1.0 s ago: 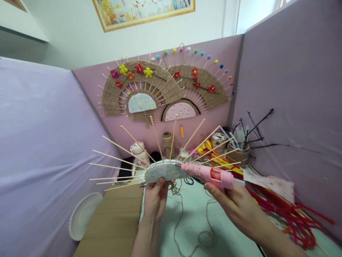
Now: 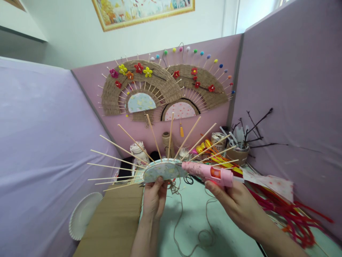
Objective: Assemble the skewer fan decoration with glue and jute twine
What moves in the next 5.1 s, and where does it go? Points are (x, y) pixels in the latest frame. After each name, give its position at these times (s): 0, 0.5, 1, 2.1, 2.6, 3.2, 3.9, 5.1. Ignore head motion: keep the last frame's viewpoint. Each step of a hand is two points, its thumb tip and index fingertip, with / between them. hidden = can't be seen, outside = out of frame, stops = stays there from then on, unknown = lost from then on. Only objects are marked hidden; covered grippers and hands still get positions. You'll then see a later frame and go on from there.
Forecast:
semicircular floral fan base with bare skewers: (164, 171) (163, 170) (162, 169) (159, 168) (158, 168) (158, 168) (154, 163) (154, 167)
pink hot glue gun: (214, 174) (214, 173) (213, 172) (212, 172) (211, 172) (211, 172) (271, 248) outside
left hand: (161, 175)/(156, 170) (160, 174)/(155, 169) (159, 175)/(154, 168) (156, 173)/(152, 168) (156, 173)/(151, 168) (154, 173)/(152, 170) (149, 168)/(149, 163) (152, 174)/(146, 168)
right hand: (204, 182)/(193, 168) (203, 180)/(192, 166) (203, 179)/(192, 166) (202, 178)/(191, 163) (203, 178)/(191, 164) (201, 180)/(190, 163) outside (174, 175)/(178, 174)

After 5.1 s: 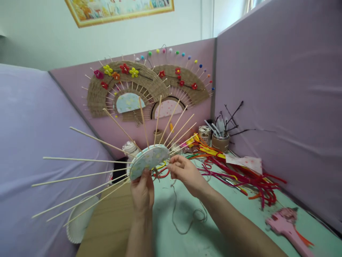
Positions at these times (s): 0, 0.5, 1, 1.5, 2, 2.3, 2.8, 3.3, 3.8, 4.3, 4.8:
semicircular floral fan base with bare skewers: (149, 160) (157, 159) (157, 160) (158, 160) (157, 160) (154, 161) (153, 160) (152, 161) (151, 160) (149, 160) (148, 160)
left hand: (148, 166)/(141, 162) (153, 165)/(147, 160) (153, 164)/(148, 161) (152, 164)/(148, 161) (150, 165)/(148, 162) (148, 166)/(146, 162) (147, 166)/(145, 162) (147, 167)/(145, 163) (146, 166)/(144, 163) (144, 166)/(142, 163) (143, 167)/(141, 163)
right hand: (167, 164)/(171, 163) (186, 147)/(185, 151) (185, 151)/(185, 157) (184, 154)/(183, 160) (180, 156)/(180, 161) (178, 158)/(177, 161) (180, 159)/(174, 155) (179, 160)/(172, 153) (180, 161)/(171, 153) (179, 160)/(170, 157) (177, 161)/(170, 160)

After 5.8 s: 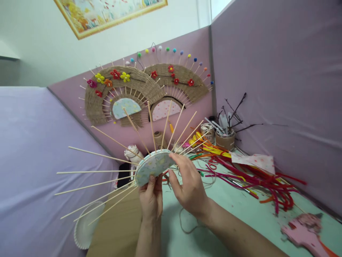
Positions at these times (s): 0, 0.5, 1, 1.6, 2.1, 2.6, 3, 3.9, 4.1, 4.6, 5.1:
semicircular floral fan base with bare skewers: (154, 166) (155, 167) (157, 167) (157, 167) (159, 168) (158, 166) (160, 167) (161, 167) (162, 167) (163, 165) (159, 165)
left hand: (152, 173)/(147, 168) (152, 174)/(145, 168) (154, 175)/(147, 168) (155, 174)/(148, 168) (156, 175)/(150, 168) (155, 173)/(149, 166) (158, 174)/(151, 167) (159, 173)/(154, 168) (161, 174)/(155, 167) (157, 172)/(153, 164) (154, 171)/(150, 164)
right hand: (172, 170)/(170, 154) (173, 171)/(172, 153) (175, 167)/(177, 150) (173, 170)/(172, 154) (174, 168)/(174, 153) (176, 168)/(177, 150) (175, 169)/(175, 151) (175, 171)/(175, 153) (173, 171)/(171, 155) (180, 168)/(182, 150) (177, 163)/(174, 152)

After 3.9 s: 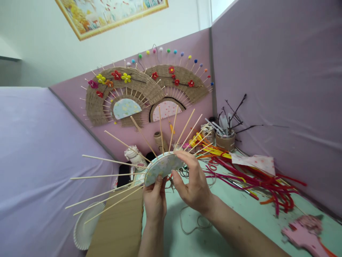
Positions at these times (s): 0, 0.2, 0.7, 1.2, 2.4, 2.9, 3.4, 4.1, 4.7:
semicircular floral fan base with bare skewers: (162, 168) (163, 168) (163, 166) (159, 165) (153, 165) (149, 165) (150, 164) (169, 171) (166, 171)
left hand: (160, 174)/(154, 168) (161, 174)/(156, 168) (158, 172)/(153, 165) (154, 172)/(150, 165) (149, 173)/(145, 166) (143, 173)/(141, 166) (146, 174)/(144, 166) (165, 174)/(165, 168) (164, 174)/(162, 172)
right hand: (175, 171)/(176, 154) (173, 172)/(172, 156) (180, 169)/(182, 151) (177, 164)/(175, 153) (177, 166)/(173, 156) (182, 169)/(182, 158) (183, 179)/(186, 166) (228, 166)/(234, 163) (249, 167)/(252, 166)

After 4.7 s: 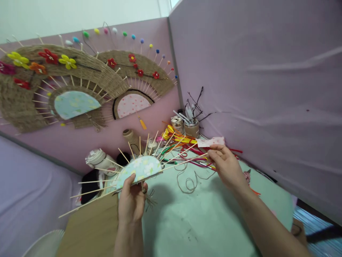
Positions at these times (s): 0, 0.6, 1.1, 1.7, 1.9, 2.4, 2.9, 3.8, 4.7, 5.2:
semicircular floral fan base with bare skewers: (139, 171) (138, 170) (133, 171) (121, 175) (122, 174) (122, 175) (123, 173) stops
pink hot glue gun: (247, 178) (246, 188) (247, 194) (176, 155) (169, 154) (166, 158) (168, 155) stops
left hand: (136, 174)/(134, 172) (137, 174)/(134, 171) (132, 175)/(129, 173) (117, 179)/(114, 176) (116, 179)/(113, 176) (116, 178)/(114, 176) (117, 178)/(115, 174) stops
right hand: (209, 149)/(211, 148) (250, 201)/(255, 191) (255, 208)/(252, 211) (174, 168)/(175, 180) (168, 163)/(173, 175) (166, 166)/(172, 178) (167, 163)/(174, 176) (168, 161)/(177, 176) (168, 159)/(175, 173) (168, 159)/(175, 172)

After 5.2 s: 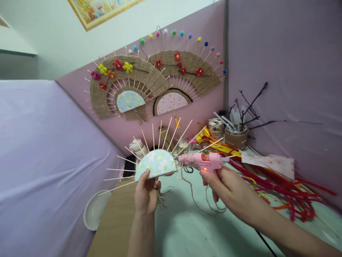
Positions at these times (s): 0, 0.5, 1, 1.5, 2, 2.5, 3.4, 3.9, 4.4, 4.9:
semicircular floral fan base with bare skewers: (156, 163) (156, 163) (155, 164) (155, 164) (154, 163) (154, 164) (153, 163) (152, 163) (143, 163) (138, 164)
pink hot glue gun: (204, 161) (205, 162) (205, 163) (205, 164) (205, 165) (205, 166) (205, 168) (203, 171) (246, 214) (281, 247)
left hand: (150, 169)/(148, 163) (150, 168)/(148, 163) (150, 168)/(148, 164) (149, 168)/(149, 163) (149, 168)/(147, 163) (148, 168)/(147, 163) (148, 168)/(146, 164) (147, 168)/(145, 163) (139, 169)/(137, 165) (134, 171)/(133, 165)
right hand: (202, 168)/(207, 184) (200, 170)/(207, 188) (201, 170)/(210, 191) (200, 171)/(211, 193) (201, 172)/(211, 198) (200, 173)/(209, 197) (201, 177)/(209, 198) (200, 181)/(210, 198) unknown

